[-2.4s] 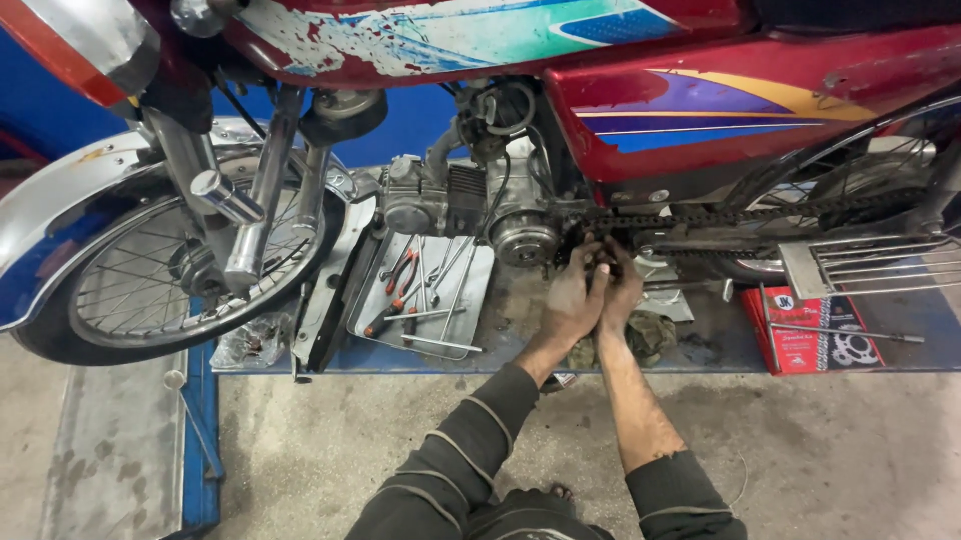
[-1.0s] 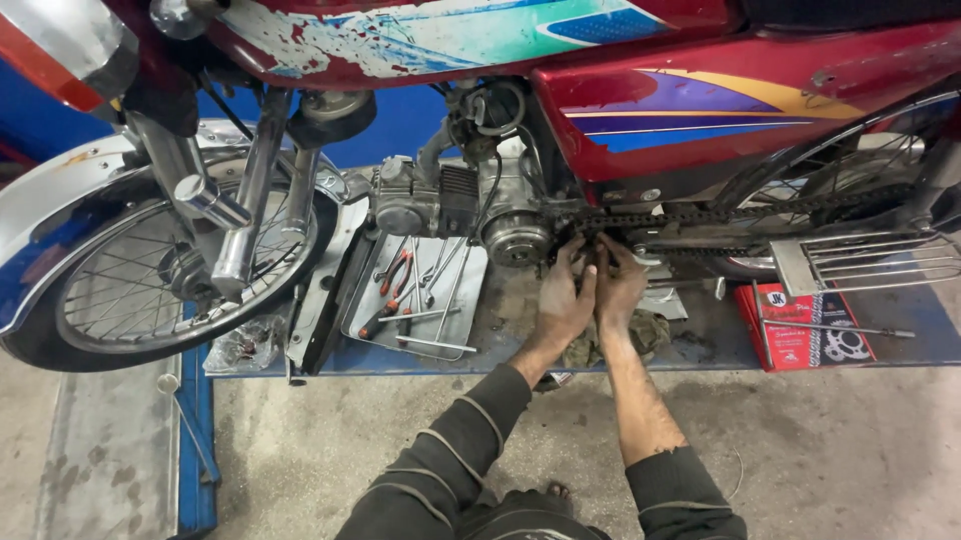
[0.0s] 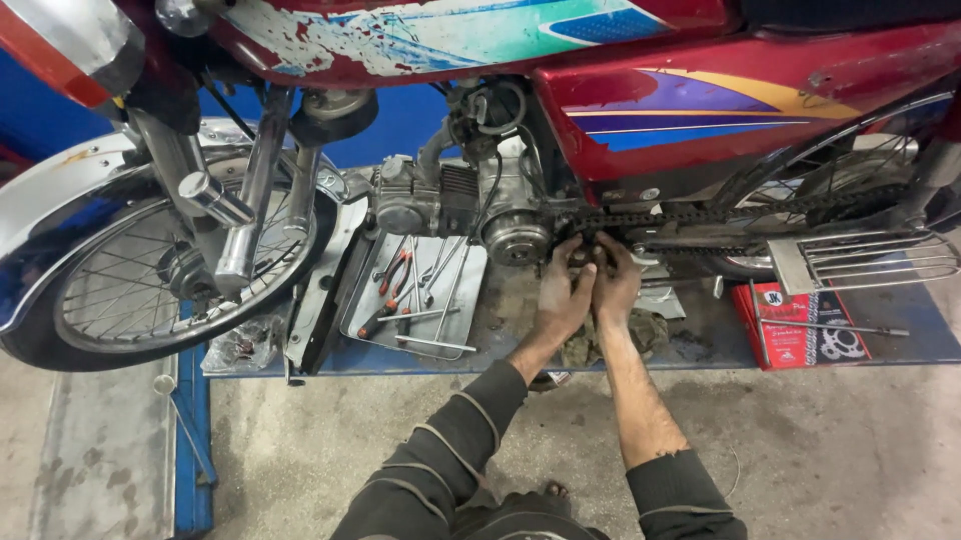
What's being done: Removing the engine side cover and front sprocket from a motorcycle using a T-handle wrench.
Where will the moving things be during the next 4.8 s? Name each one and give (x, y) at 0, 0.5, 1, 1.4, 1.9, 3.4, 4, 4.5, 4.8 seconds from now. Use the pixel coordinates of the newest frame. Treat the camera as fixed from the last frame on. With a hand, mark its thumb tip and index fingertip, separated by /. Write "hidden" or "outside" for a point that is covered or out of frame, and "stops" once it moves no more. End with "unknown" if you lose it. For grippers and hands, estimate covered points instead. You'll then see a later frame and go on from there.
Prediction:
left hand: (588, 262)/(576, 237) (586, 262)/(575, 238) (583, 265)/(572, 238) (590, 265)/(574, 237) (586, 262)/(578, 246) (597, 269)/(590, 249) stops
right hand: (599, 248)/(599, 233) (601, 246)/(599, 234) (599, 252)/(610, 231) (593, 244)/(601, 233) (587, 240)/(597, 235) (595, 261)/(594, 239) (597, 267)/(592, 245) (602, 257)/(599, 237) (600, 254)/(601, 239)

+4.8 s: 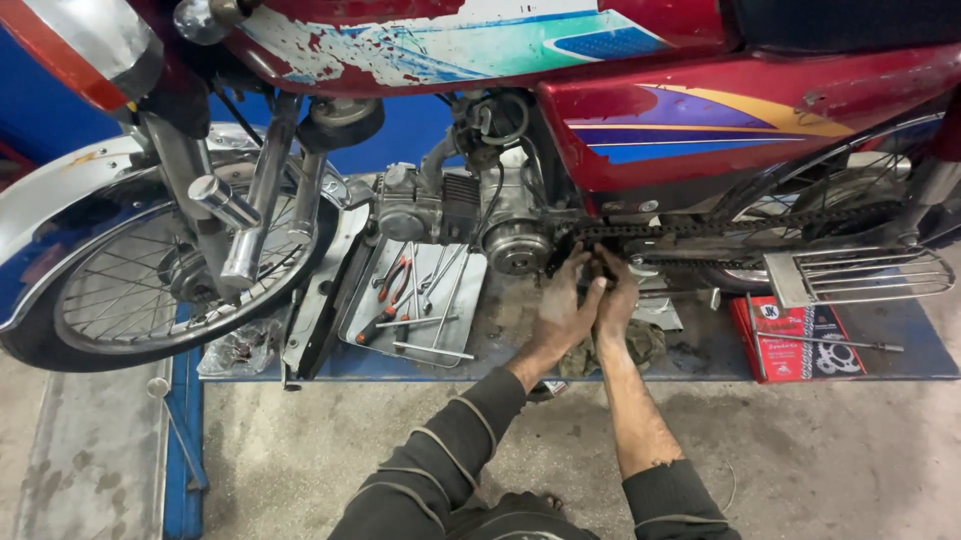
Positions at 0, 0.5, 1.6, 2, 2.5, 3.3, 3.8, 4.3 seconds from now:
small dark front sprocket: (593, 267) (594, 267) (595, 268) (594, 266) (592, 268) (585, 267) (581, 283) (589, 262)
left hand: (605, 279)/(589, 257) (606, 277)/(592, 258) (610, 279)/(596, 258) (602, 275)/(592, 256) (592, 270)/(588, 260) (590, 276)/(586, 255) (576, 272)/(573, 272) (584, 264)/(584, 264)
right hand: (601, 263)/(601, 248) (599, 262)/(600, 247) (595, 253)/(596, 248) (592, 249)/(595, 248) (587, 247)/(595, 251) (592, 255)/(595, 251) (597, 269)/(598, 261) (605, 256)/(609, 245)

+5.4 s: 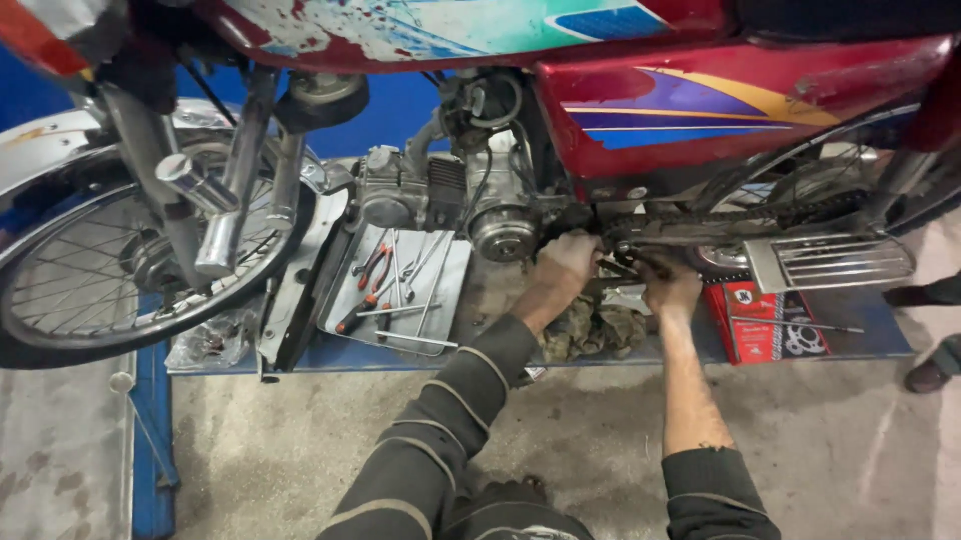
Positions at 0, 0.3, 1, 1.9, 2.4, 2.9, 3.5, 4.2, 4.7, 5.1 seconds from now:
small dark front sprocket: (631, 261) (640, 285) (497, 351) (555, 355) (585, 357) (583, 350) (466, 336) (365, 323) (371, 298) (515, 263)
dirty olive rag: (592, 327) (592, 327) (592, 327) (577, 322) (581, 327) (570, 325) (569, 352) stops
black-handled screwdriver with orange collar: (386, 305) (386, 305) (386, 305) (386, 305) (386, 305) (386, 305) (386, 305) (386, 305) (385, 285) (547, 256)
left hand: (600, 255)/(602, 253) (592, 257)/(591, 255) (476, 335)/(475, 346) (560, 333)/(552, 337) (583, 346)/(577, 350) (566, 332)/(562, 351) (431, 323)/(432, 330) (354, 326)/(359, 324) (349, 289)/(356, 283) (520, 250)/(518, 254)
right hand: (640, 261)/(644, 261) (633, 279)/(640, 275) (508, 347)/(511, 351) (588, 346)/(602, 329) (586, 339)/(590, 341) (589, 344)/(589, 340) (463, 325)/(469, 321) (373, 318)/(378, 311) (379, 279)/(377, 281) (541, 266)/(553, 258)

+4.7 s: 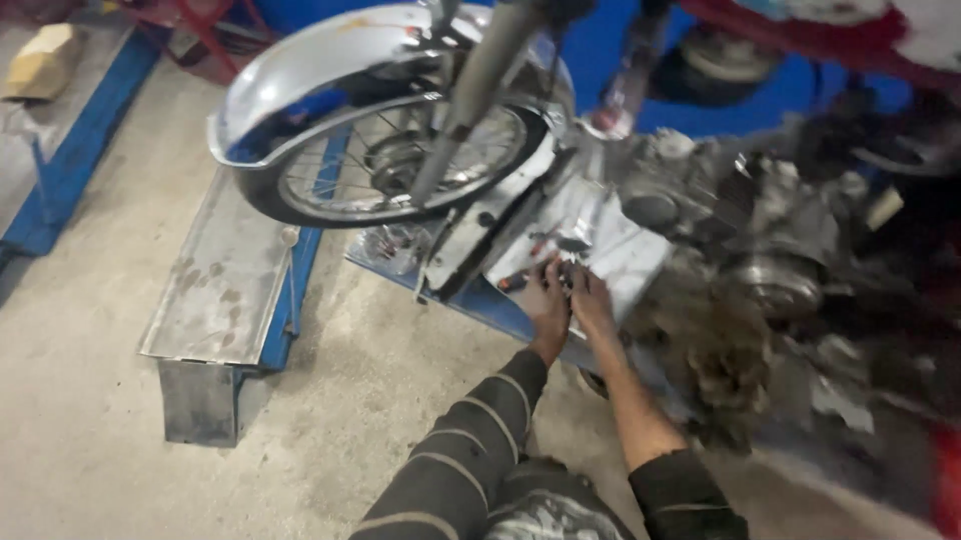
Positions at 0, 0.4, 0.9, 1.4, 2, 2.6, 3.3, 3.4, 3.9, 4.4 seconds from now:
small dark front sprocket: (562, 282) (765, 328) (857, 340) (847, 331) (855, 340) (835, 326) (836, 333) (843, 337) (840, 340) (819, 330)
black-handled screwdriver with orange collar: (577, 273) (818, 340) (900, 355) (880, 344) (895, 345) (876, 335) (851, 331) (857, 335) stops
left hand: (546, 265)/(551, 260) (787, 320)/(771, 318) (905, 340)/(874, 352) (895, 331)/(869, 349) (909, 338)/(887, 342) (874, 327)/(860, 352) (889, 333)/(869, 351) (896, 335)/(876, 354) (890, 337)/(866, 351) (852, 334)/(839, 355)
right hand: (576, 266)/(568, 264) (810, 351)/(830, 348) (896, 362)/(919, 349) (881, 347)/(896, 329) (915, 354)/(912, 328) (890, 355)/(894, 331) (875, 346)/(866, 330) (881, 345)/(870, 329) (898, 349)/(887, 329) (871, 348)/(875, 330)

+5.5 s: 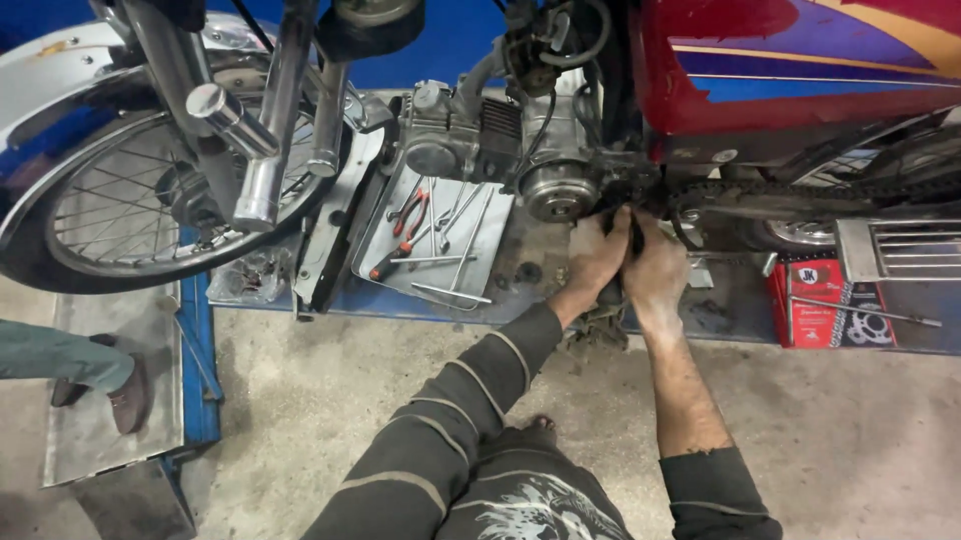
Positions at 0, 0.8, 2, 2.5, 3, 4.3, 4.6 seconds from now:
small dark front sprocket: (610, 222) (606, 229) (619, 224) (628, 227) (629, 219) (606, 225) (607, 227)
black-handled screwdriver with orange collar: (632, 222) (624, 225) (644, 220) (655, 227) (659, 216) (633, 222) (637, 222)
left hand: (632, 209)/(627, 228) (634, 219)/(628, 235) (655, 210)/(646, 217) (655, 226)/(646, 228) (665, 210)/(657, 212) (635, 215)/(633, 225) (639, 213)/(634, 220)
right hand: (625, 226)/(628, 214) (631, 223)/(622, 218) (643, 218)/(647, 204) (649, 227)/(650, 220) (660, 217)/(665, 199) (629, 228)/(634, 214) (636, 226)/(636, 215)

